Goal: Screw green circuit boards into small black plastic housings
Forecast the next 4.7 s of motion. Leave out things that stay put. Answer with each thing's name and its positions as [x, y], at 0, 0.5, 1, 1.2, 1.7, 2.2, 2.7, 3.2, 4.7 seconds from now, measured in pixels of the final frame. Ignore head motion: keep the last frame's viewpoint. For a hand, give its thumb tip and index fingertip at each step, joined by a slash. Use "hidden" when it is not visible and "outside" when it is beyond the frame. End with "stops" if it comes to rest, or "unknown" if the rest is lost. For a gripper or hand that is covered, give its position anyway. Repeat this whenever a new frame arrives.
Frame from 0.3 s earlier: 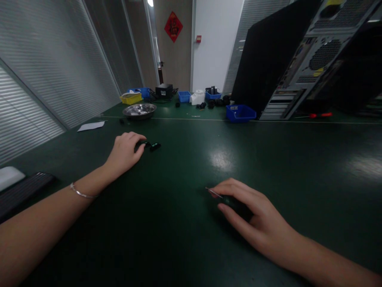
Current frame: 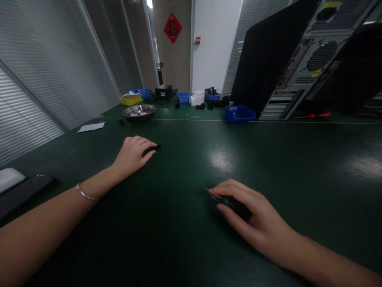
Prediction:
green-handled screwdriver: [227, 202] [227, 194] [225, 202] [227, 208] [229, 210] [229, 213] [227, 213] [227, 203] [227, 214]
small black plastic housing: [155, 147] [197, 200] [197, 201] [197, 201] [196, 201] [196, 202] [199, 204] [198, 213] [197, 207]
small green circuit board: [168, 162] [197, 198] [197, 200] [197, 200] [197, 200] [196, 201] [198, 202] [198, 213] [196, 205]
left hand: [155, 152]/[158, 147] [186, 200]/[199, 195] [185, 203]/[197, 202] [185, 203]/[197, 201] [187, 203]/[198, 202] [187, 204]/[200, 200] [189, 212]/[200, 201] [191, 226]/[204, 194] [194, 217]/[204, 208]
right hand: [222, 206]/[207, 196] [224, 200]/[212, 186] [223, 204]/[203, 194] [225, 210]/[203, 200] [224, 210]/[203, 201] [226, 213]/[203, 204] [223, 210]/[201, 200] [222, 205]/[204, 196] [221, 213]/[200, 206]

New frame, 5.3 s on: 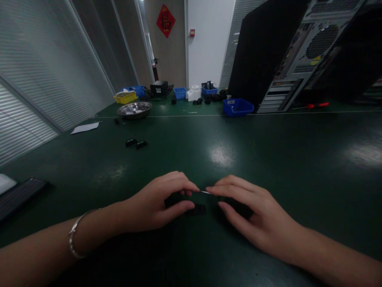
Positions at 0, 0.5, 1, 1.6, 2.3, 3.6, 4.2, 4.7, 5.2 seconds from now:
green-handled screwdriver: [227, 200] hidden hidden [234, 193] [231, 199] [220, 213] [221, 213] [220, 214] [221, 205]
small black plastic housing: [198, 210] [199, 211] [201, 209] [198, 212] [199, 211] [203, 217] [204, 218] [204, 218] [196, 197]
small green circuit board: hidden hidden hidden [208, 201] [211, 203] [204, 215] [204, 216] [203, 216] [196, 197]
left hand: [192, 208]/[202, 196] [195, 220]/[211, 208] [194, 215]/[208, 205] [190, 214]/[208, 205] [194, 216]/[206, 206] [198, 224]/[210, 195] [198, 222]/[211, 196] [197, 223]/[211, 196] [188, 203]/[197, 186]
right hand: [224, 204]/[205, 195] outside unknown

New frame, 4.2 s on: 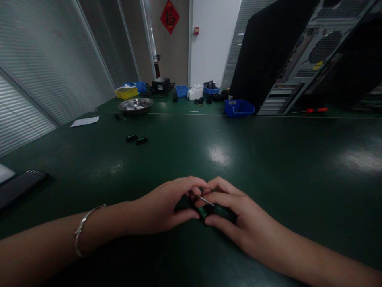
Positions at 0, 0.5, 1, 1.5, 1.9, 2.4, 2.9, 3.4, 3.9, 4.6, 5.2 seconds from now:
green-handled screwdriver: [220, 210] [219, 210] [221, 202] [220, 199] [221, 201] [222, 202] [221, 203] [222, 208] [215, 202] [235, 196] [238, 185]
small black plastic housing: [202, 214] [202, 214] [195, 194] [158, 148] [155, 144] stops
small black plastic housing: [131, 138] [131, 138] [131, 138] [131, 138] [131, 138] [131, 138] [128, 138] [123, 136] [120, 134] [108, 129] [32, 88]
small green circuit board: [202, 212] [202, 212] [195, 194] [175, 170] [164, 156] [153, 143] stops
left hand: [197, 218]/[211, 193] [196, 218]/[211, 193] [188, 199]/[198, 183] [157, 151]/[160, 147] [152, 149]/[156, 144] [130, 138]/[134, 131] [133, 140]/[131, 137] [133, 138]/[131, 133] [133, 138]/[131, 133] [124, 134]/[122, 129] [116, 124]/[114, 115]
right hand: [206, 218]/[193, 212] [208, 220]/[191, 209] [215, 209]/[200, 195] [214, 207]/[201, 196] [213, 206]/[199, 197] [215, 209]/[201, 198] [215, 211]/[201, 202] [213, 214]/[201, 212] [209, 210]/[197, 201] [221, 202]/[212, 190] [227, 190]/[219, 182]

